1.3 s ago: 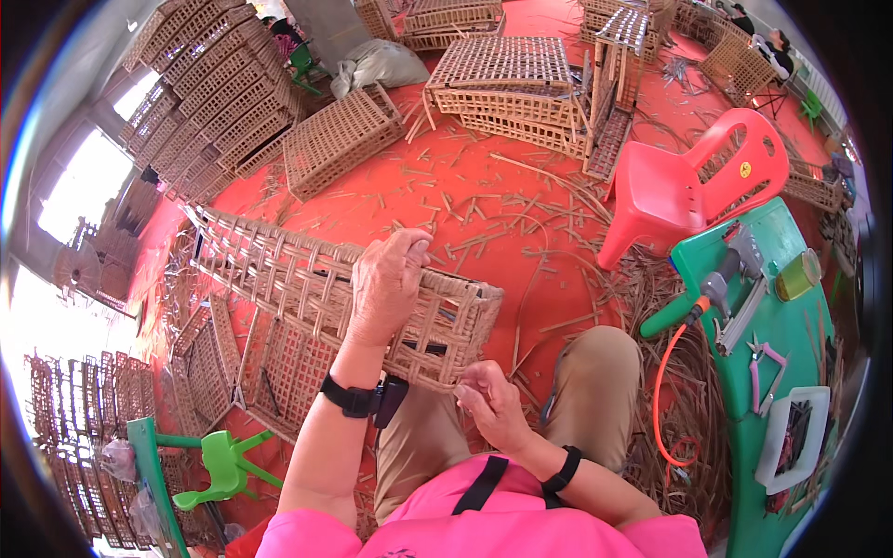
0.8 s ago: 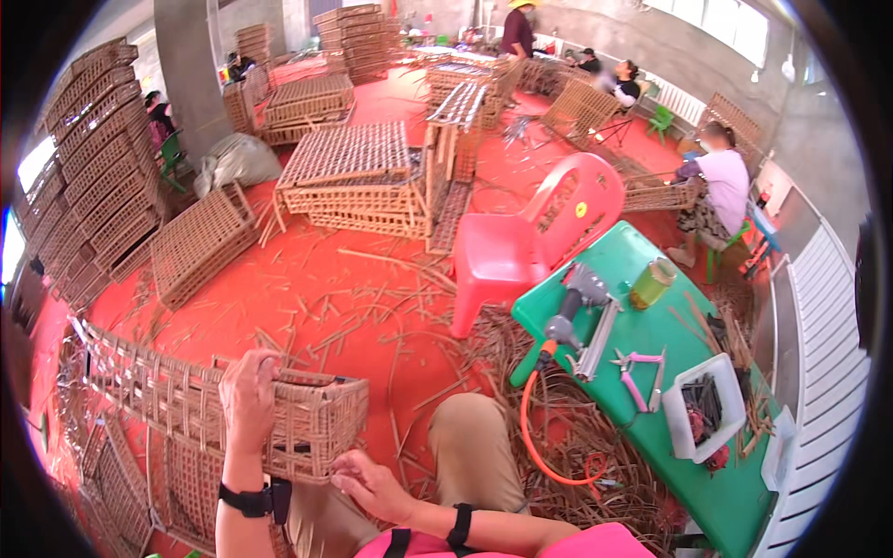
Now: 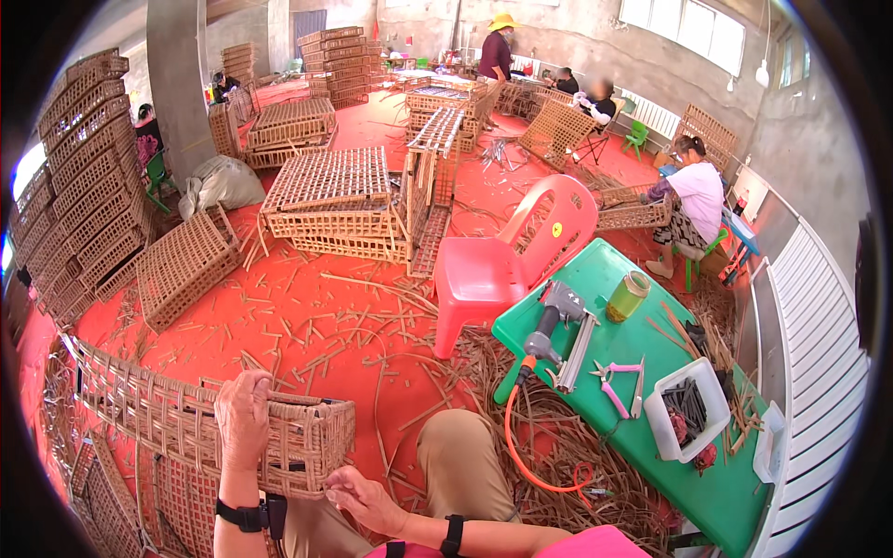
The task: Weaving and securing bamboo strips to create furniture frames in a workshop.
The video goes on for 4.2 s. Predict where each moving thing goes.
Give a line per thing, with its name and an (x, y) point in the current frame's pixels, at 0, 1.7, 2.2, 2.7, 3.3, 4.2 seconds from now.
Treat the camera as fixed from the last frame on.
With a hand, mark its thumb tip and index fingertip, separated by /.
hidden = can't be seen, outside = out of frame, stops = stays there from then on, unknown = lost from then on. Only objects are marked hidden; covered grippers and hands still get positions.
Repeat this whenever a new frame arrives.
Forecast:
right hand: (330, 493)/(332, 483) (332, 493)/(332, 482) (333, 493)/(332, 482) (333, 492)/(332, 481) (341, 492)/(338, 480) (329, 424)/(330, 411)

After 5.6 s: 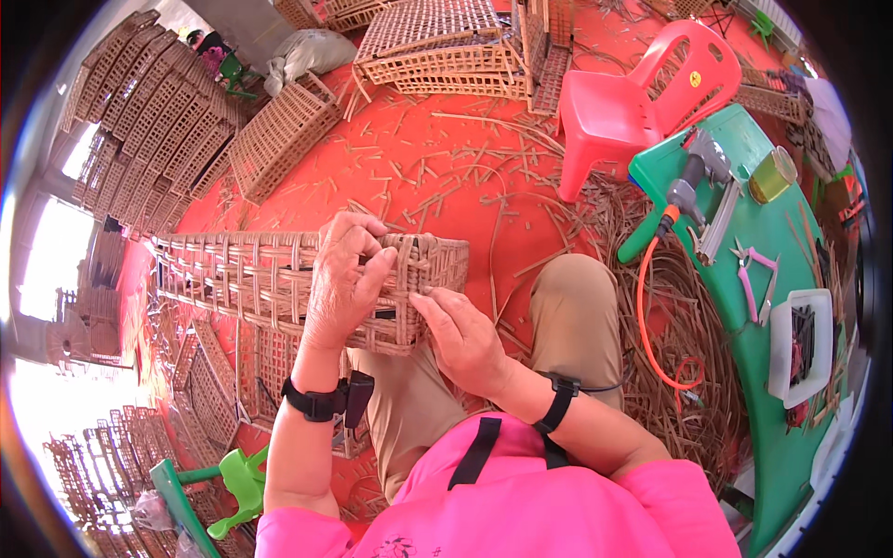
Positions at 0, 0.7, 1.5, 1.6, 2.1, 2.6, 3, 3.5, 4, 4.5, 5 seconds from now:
woven rattan basket frame: (304, 283) (303, 286) (298, 286) (296, 287) (297, 283) (286, 288) (286, 293) (315, 288) (270, 300) (284, 331) (339, 313)
left hand: (390, 256)/(375, 262) (384, 264)/(366, 273) (388, 280)/(388, 274) (389, 279)/(388, 276) (389, 276)/(381, 282) (360, 230)/(361, 233) (348, 280)/(330, 249) (358, 277)/(343, 238) (371, 282)/(354, 251) (310, 313)/(296, 284) (275, 284)/(279, 279)
right hand: (436, 323)/(422, 298) (434, 268)/(429, 265) (434, 271)/(427, 258) (436, 269)/(428, 257) (430, 279)/(429, 257) (436, 271)/(421, 230) (445, 246)/(428, 228) (510, 221)/(512, 202) (407, 299)/(433, 238) (398, 335)/(432, 274) (387, 372)/(407, 309)

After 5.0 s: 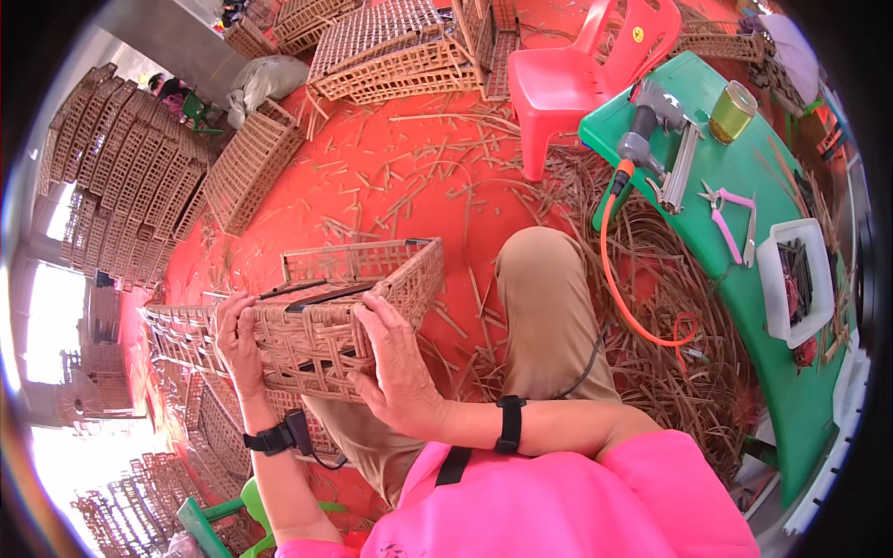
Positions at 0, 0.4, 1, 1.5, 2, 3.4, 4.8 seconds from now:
woven rattan basket frame: (307, 324) (295, 333) (271, 367) (268, 347) (270, 241) (298, 304) (291, 341)
left hand: (248, 308)/(252, 303) (250, 312)/(256, 306) (150, 357)/(151, 358) (134, 323)/(161, 335) (55, 202)/(84, 232) (344, 295)/(322, 289) (166, 393)/(172, 395)
right hand: (359, 373)/(362, 308) (360, 345)/(359, 281) (485, 330)/(480, 286) (535, 326)/(538, 290) (511, 308)/(506, 277) (290, 211)/(287, 219) (459, 278)/(436, 251)

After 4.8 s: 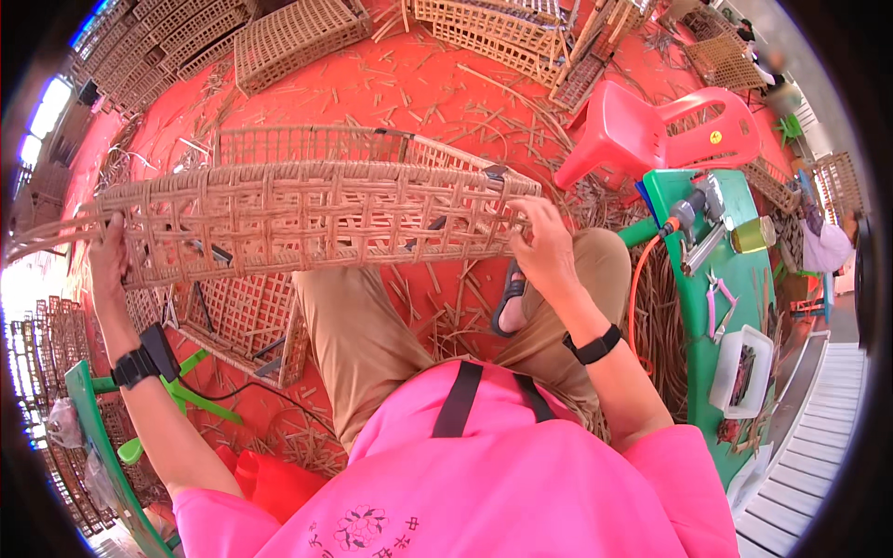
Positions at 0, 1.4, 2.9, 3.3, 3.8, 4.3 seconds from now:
woven rattan basket frame: (321, 209) (373, 221) (323, 217) (299, 220) (313, 219) (325, 220)
left hand: (116, 216)/(121, 221) (142, 220)/(151, 225) (348, 219)/(354, 175) (300, 195)/(315, 160) (308, 191)/(313, 158) (314, 183)/(319, 162)
right hand: (519, 233)/(516, 199) (583, 226)/(583, 198) (417, 228)/(416, 174) (368, 213)/(380, 161) (346, 187)/(348, 175) (403, 178)/(401, 154)

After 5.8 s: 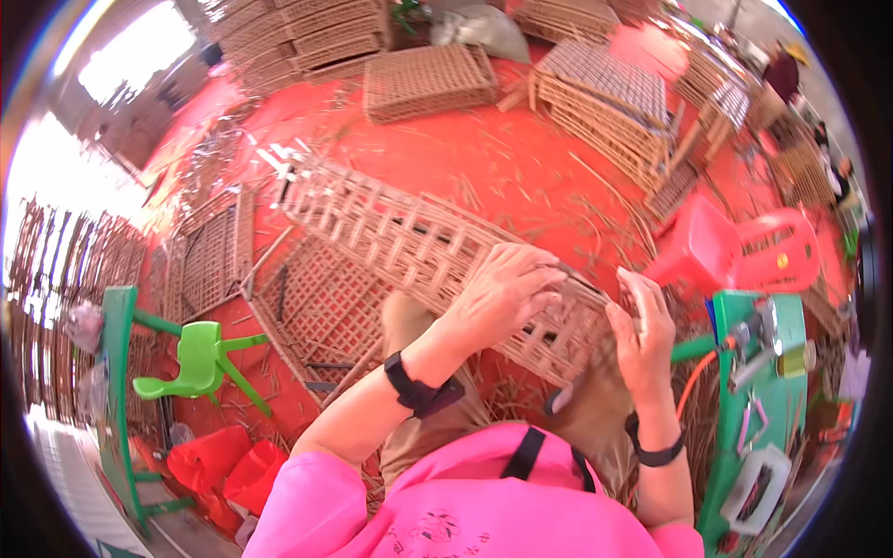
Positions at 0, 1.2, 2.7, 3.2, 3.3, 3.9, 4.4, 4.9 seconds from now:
woven rattan basket frame: (440, 265) (448, 217) (507, 317) (476, 315) (470, 315) (468, 317) (443, 314) (438, 311)
left hand: (550, 302)/(556, 277) (319, 201)/(306, 184) (509, 295)/(497, 266) (412, 284)/(410, 249) (416, 289)/(417, 248) (431, 287)/(427, 253) (352, 247)/(343, 211) (358, 275)/(354, 239)
right hand: (613, 305)/(623, 274) (540, 205)/(557, 193) (536, 299)/(534, 267) (533, 295)/(530, 264) (501, 294)/(501, 257) (474, 291)/(462, 251) (473, 283)/(463, 251) (404, 282)/(406, 242)

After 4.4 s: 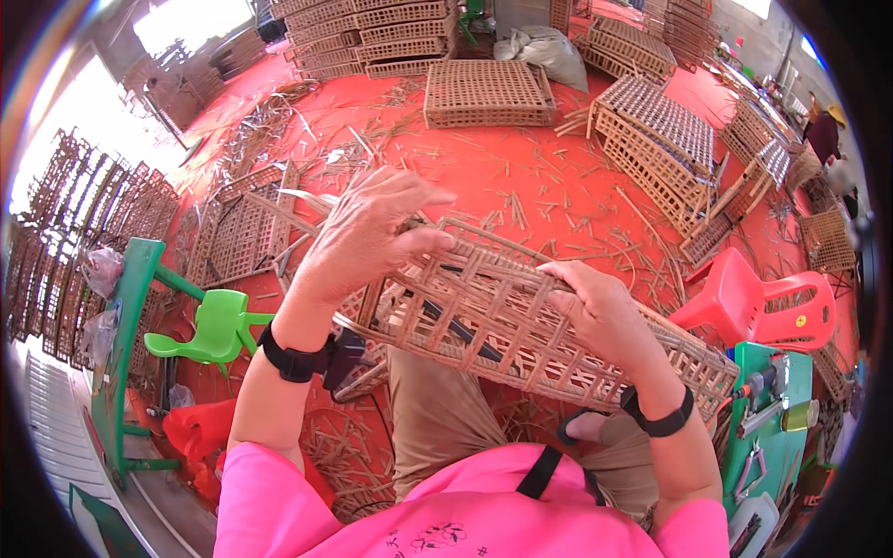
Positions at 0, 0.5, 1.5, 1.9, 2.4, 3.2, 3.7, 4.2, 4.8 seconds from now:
woven rattan basket frame: (523, 321) (515, 318) (500, 321) (500, 320) (494, 309) (508, 294) (575, 213) (611, 267) (598, 258)
left hand: (449, 240)/(444, 203) (444, 269)/(445, 232) (401, 235)/(393, 215) (375, 230)/(372, 243) (373, 209)/(365, 214) (385, 203)/(387, 222) (611, 328)/(572, 309) (622, 349)/(603, 342) (631, 365)/(613, 349)
right hand: (553, 296)/(546, 264) (486, 284)/(494, 246) (484, 269)/(506, 262) (484, 270)/(507, 261) (478, 269)/(506, 264) (527, 280)/(560, 253) (581, 341)/(581, 331) (649, 334)/(634, 330) (689, 300)/(671, 302)

